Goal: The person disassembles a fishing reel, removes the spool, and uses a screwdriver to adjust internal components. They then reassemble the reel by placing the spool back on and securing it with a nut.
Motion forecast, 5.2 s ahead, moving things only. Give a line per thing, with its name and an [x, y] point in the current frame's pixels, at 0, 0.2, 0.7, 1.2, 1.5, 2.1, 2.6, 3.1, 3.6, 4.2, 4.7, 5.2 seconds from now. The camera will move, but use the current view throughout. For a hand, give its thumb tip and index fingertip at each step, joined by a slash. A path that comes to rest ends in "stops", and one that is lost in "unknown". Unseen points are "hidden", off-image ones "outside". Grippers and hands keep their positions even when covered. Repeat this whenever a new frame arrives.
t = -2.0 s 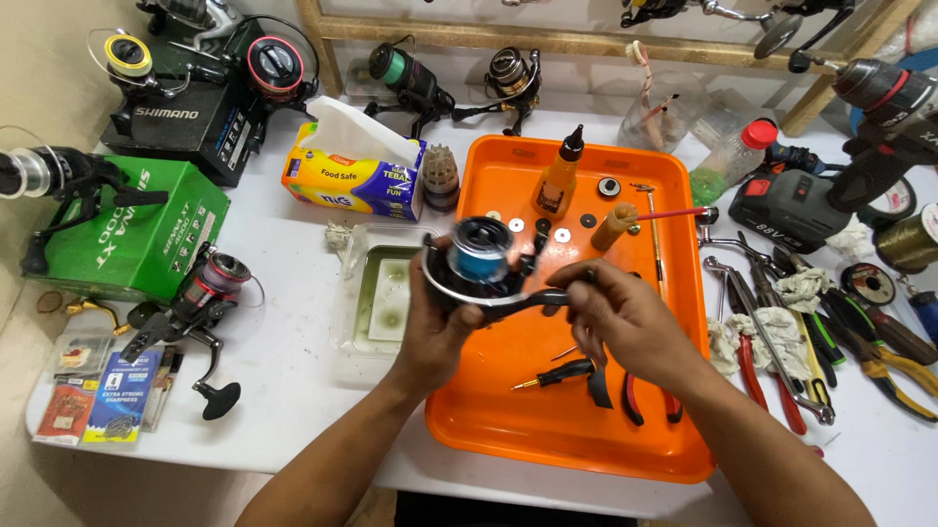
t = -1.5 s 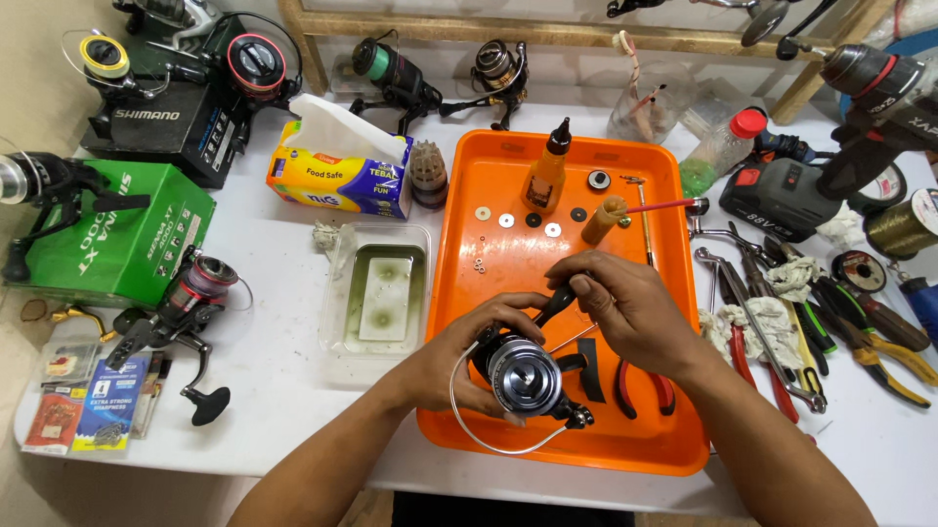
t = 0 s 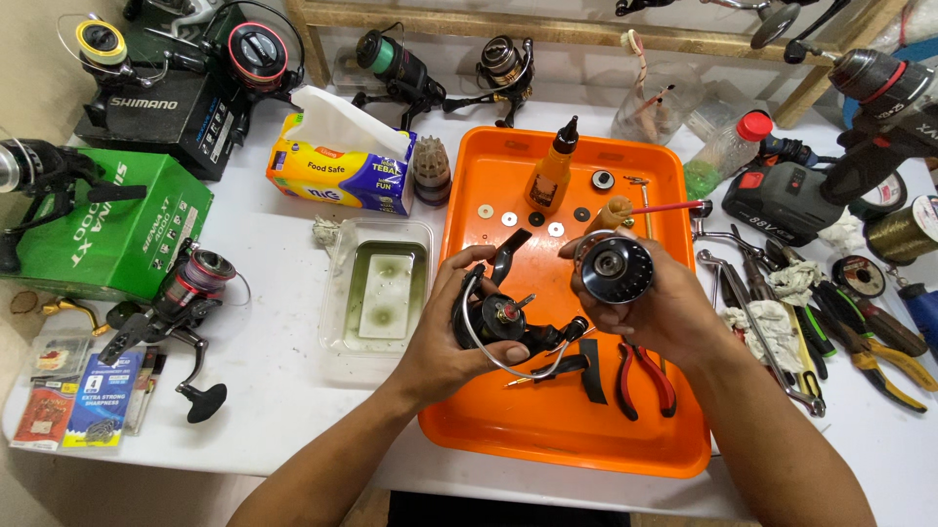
black spinning reel body: [494, 319] [495, 320] [494, 318] [487, 319] [476, 312] [409, 262] [429, 272] [446, 273] [459, 288] [464, 295] [401, 272] [429, 277]
reel spool with blue line: [613, 271] [607, 277] [603, 290] [598, 290] [559, 282] [530, 327] stops
tiny shaft washer: hidden hidden hidden hidden hidden hidden hidden hidden [524, 241] [504, 276] hidden hidden
left hand: [529, 358]/[500, 296] [529, 359]/[499, 297] [531, 359]/[501, 299] [522, 366]/[496, 298] [515, 355]/[481, 288] [403, 268]/[406, 222] [435, 284]/[425, 223] [458, 295]/[440, 229] [499, 322]/[461, 270] [506, 332]/[466, 274] [408, 296]/[402, 201] [439, 303]/[413, 210]
right hand: [623, 221]/[569, 261] [613, 229]/[572, 276] [598, 232]/[572, 289] [600, 237]/[557, 268] [568, 261]/[548, 243] [522, 307]/[528, 284] [502, 256]/[483, 251] [510, 263]/[506, 256] [524, 249]/[529, 239] [514, 277]/[529, 271] [497, 243]/[494, 232] [501, 268]/[488, 259]

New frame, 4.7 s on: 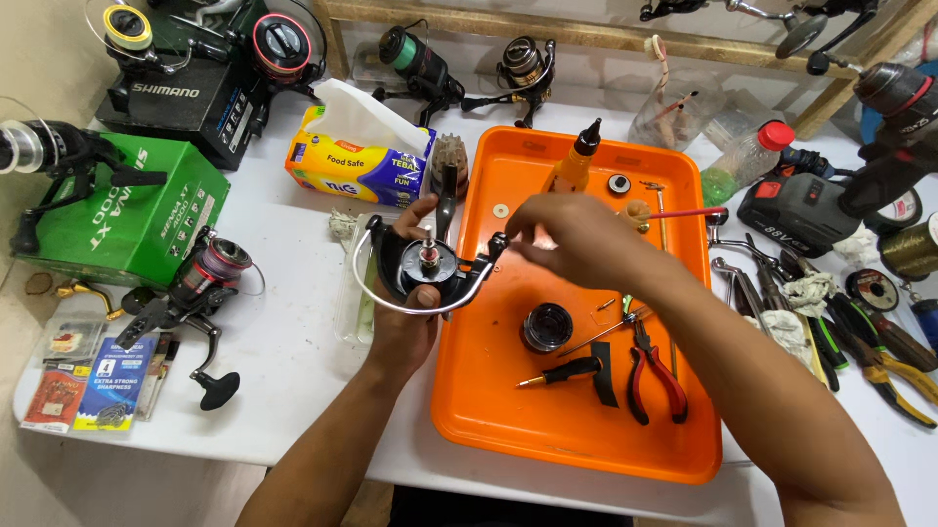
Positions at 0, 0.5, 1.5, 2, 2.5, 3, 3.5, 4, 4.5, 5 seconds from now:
black spinning reel body: [425, 268] [450, 274] [461, 278] [460, 277] [460, 279] [478, 284] [476, 287] [486, 299] [495, 311] [449, 270]
tiny shaft washer: hidden hidden hidden hidden hidden [527, 249] [520, 265] [537, 289] hidden hidden
left hand: [434, 292]/[426, 197] [462, 300]/[435, 207] [483, 319]/[457, 237] [483, 309]/[453, 225] [488, 314]/[457, 252] [523, 318]/[473, 265] [524, 322]/[477, 264] [535, 340]/[483, 272] [546, 349]/[496, 281] [496, 296]/[439, 245]
right hand: [516, 243]/[513, 232] [515, 268]/[503, 259] [493, 258]/[497, 249] [488, 257]/[484, 259] [507, 237]/[505, 231] [535, 246]/[530, 245] [530, 263]/[531, 261] [545, 288]/[547, 280] [543, 307]/[548, 299] [561, 213]/[554, 208]

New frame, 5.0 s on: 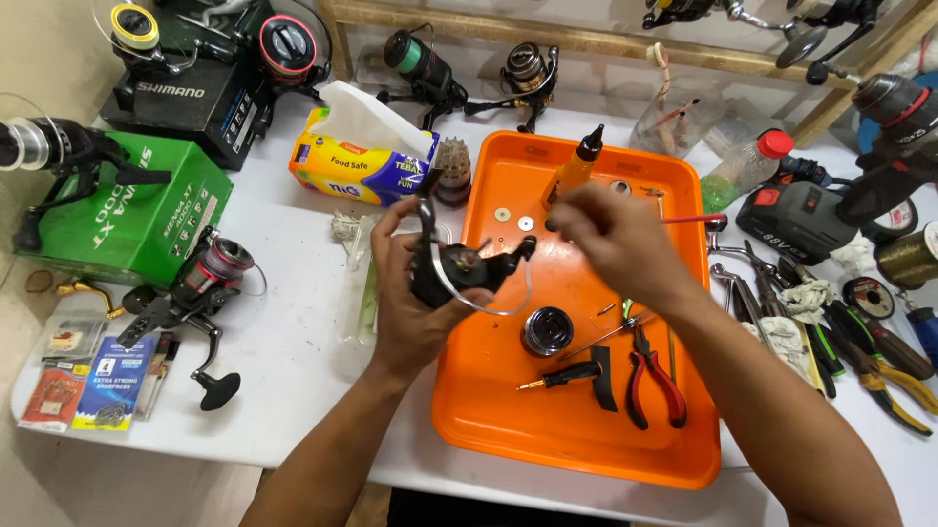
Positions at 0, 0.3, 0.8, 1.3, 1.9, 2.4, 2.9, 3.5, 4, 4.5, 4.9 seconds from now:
black spinning reel body: [451, 272] [452, 274] [466, 285] [468, 284] [477, 286] [481, 291] [490, 304] [447, 267] [461, 278] [476, 293] [501, 317]
reel spool with blue line: [547, 331] [547, 331] [547, 331] [547, 331] [547, 331] [547, 331] [547, 331] [547, 331] [547, 331] [562, 317] [626, 274]
tiny shaft washer: hidden hidden hidden hidden [558, 240] [535, 273] [531, 292] hidden hidden hidden hidden
left hand: [498, 298]/[442, 248] [496, 299]/[443, 252] [515, 318]/[459, 260] [519, 318]/[462, 258] [526, 318]/[467, 261] [529, 325]/[470, 268] [536, 336]/[484, 277] [466, 278]/[447, 226] [488, 304]/[481, 230] [508, 325]/[481, 265] [540, 359]/[513, 292]
right hand: [563, 217]/[556, 212] [513, 278]/[511, 262] [512, 270]/[518, 266] [512, 268]/[519, 261] [565, 243]/[563, 242] [537, 273]/[538, 270] [539, 298]/[537, 292] [607, 260]/[594, 286] [542, 364]/[534, 300] [559, 333]/[551, 296] [640, 278]/[626, 227]

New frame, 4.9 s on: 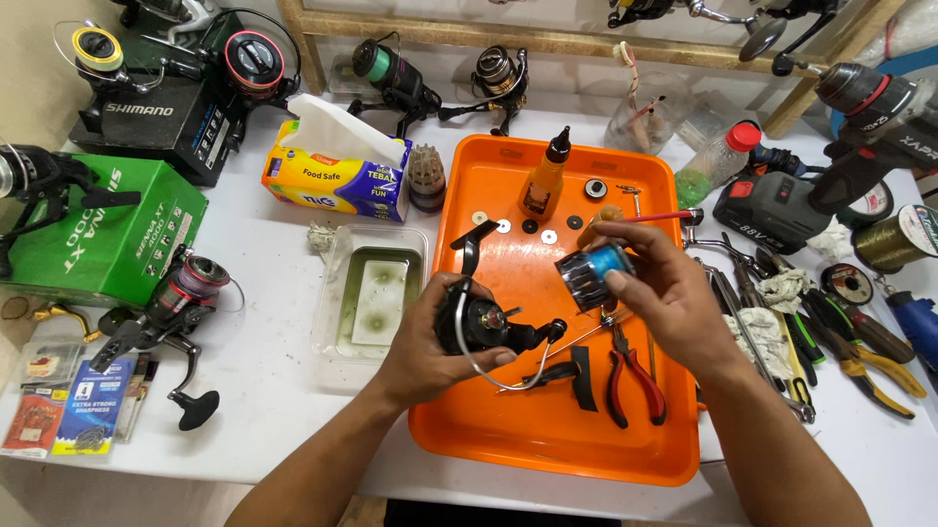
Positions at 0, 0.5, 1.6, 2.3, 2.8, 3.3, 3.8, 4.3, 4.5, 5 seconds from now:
black spinning reel body: [473, 324] [484, 329] [497, 340] [495, 341] [484, 334] [461, 308] [486, 327] [486, 341] [487, 344] [496, 360]
reel spool with blue line: [594, 275] [546, 322] [555, 336] [545, 341] [535, 334] [492, 295] [498, 317] [517, 344] [526, 350] [536, 368]
left hand: [513, 363]/[485, 297] [513, 354]/[490, 297] [535, 374]/[513, 299] [535, 390]/[505, 302] [521, 390]/[490, 303] [485, 355]/[454, 278] [512, 378]/[469, 290] [524, 375]/[507, 306] [528, 374]/[509, 307] [539, 391]/[528, 327]
right hand: [608, 278]/[593, 228] [562, 347]/[550, 288] [554, 345]/[549, 309] [564, 364]/[553, 308] [622, 363]/[579, 257] [570, 372]/[558, 265] [538, 351]/[525, 294] [592, 350]/[555, 292] [553, 375]/[526, 324] [519, 411]/[565, 351]

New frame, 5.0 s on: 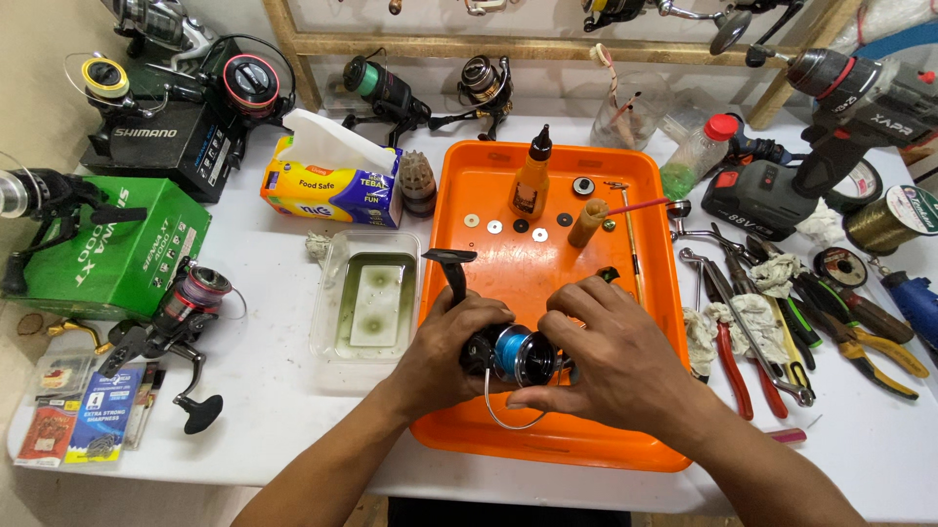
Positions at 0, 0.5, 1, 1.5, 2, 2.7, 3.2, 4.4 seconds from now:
black spinning reel body: [485, 351] [398, 273] [392, 274] [405, 279] [441, 309] [441, 301] [443, 302] [434, 291]
reel spool with blue line: [522, 356] [397, 250] [396, 247] [409, 255] [454, 303] [456, 291] [466, 291] hidden
left hand: [529, 381]/[513, 317] [438, 281]/[399, 235] [436, 282]/[394, 248] [453, 289]/[400, 254] [477, 337]/[435, 274] [475, 326]/[433, 271] [484, 326]/[443, 272] [475, 323]/[427, 263]
right hand: [507, 399]/[550, 339] [546, 277]/[555, 276] [504, 260]/[489, 241] [500, 260]/[494, 255] [501, 275]/[510, 278] [526, 290]/[534, 291] [537, 222]/[529, 221] [527, 290]/[524, 266]

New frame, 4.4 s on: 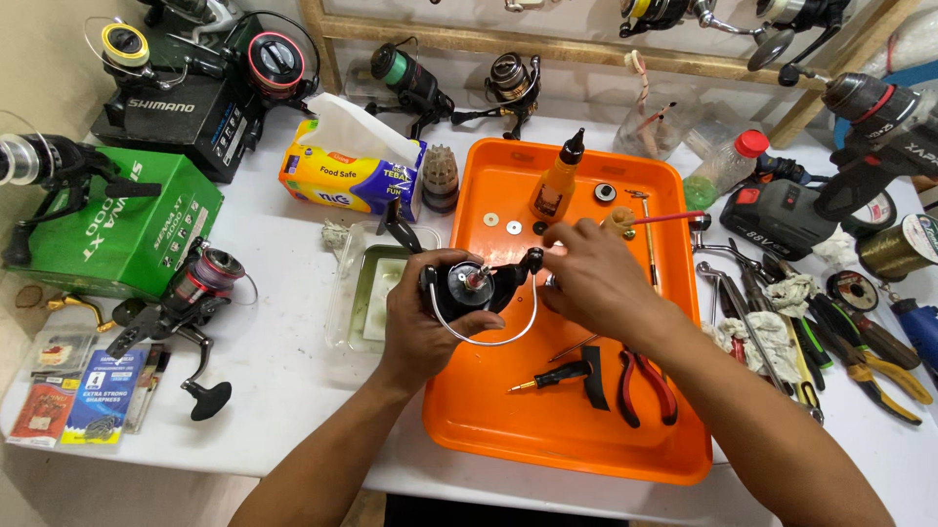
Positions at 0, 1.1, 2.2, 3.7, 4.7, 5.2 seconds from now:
black spinning reel body: [463, 288] [475, 298] [493, 331] [503, 327] [513, 337] [512, 337]
left hand: [503, 324]/[457, 260] [515, 334]/[475, 271] [539, 358]/[508, 300] [543, 350]/[508, 298] [551, 354]/[526, 311] [546, 346]/[524, 311]
right hand: [547, 293]/[546, 268] [579, 271]/[575, 263] [557, 332]/[550, 334] [557, 323]/[547, 310] [550, 342]/[547, 328] [553, 334]/[547, 333]

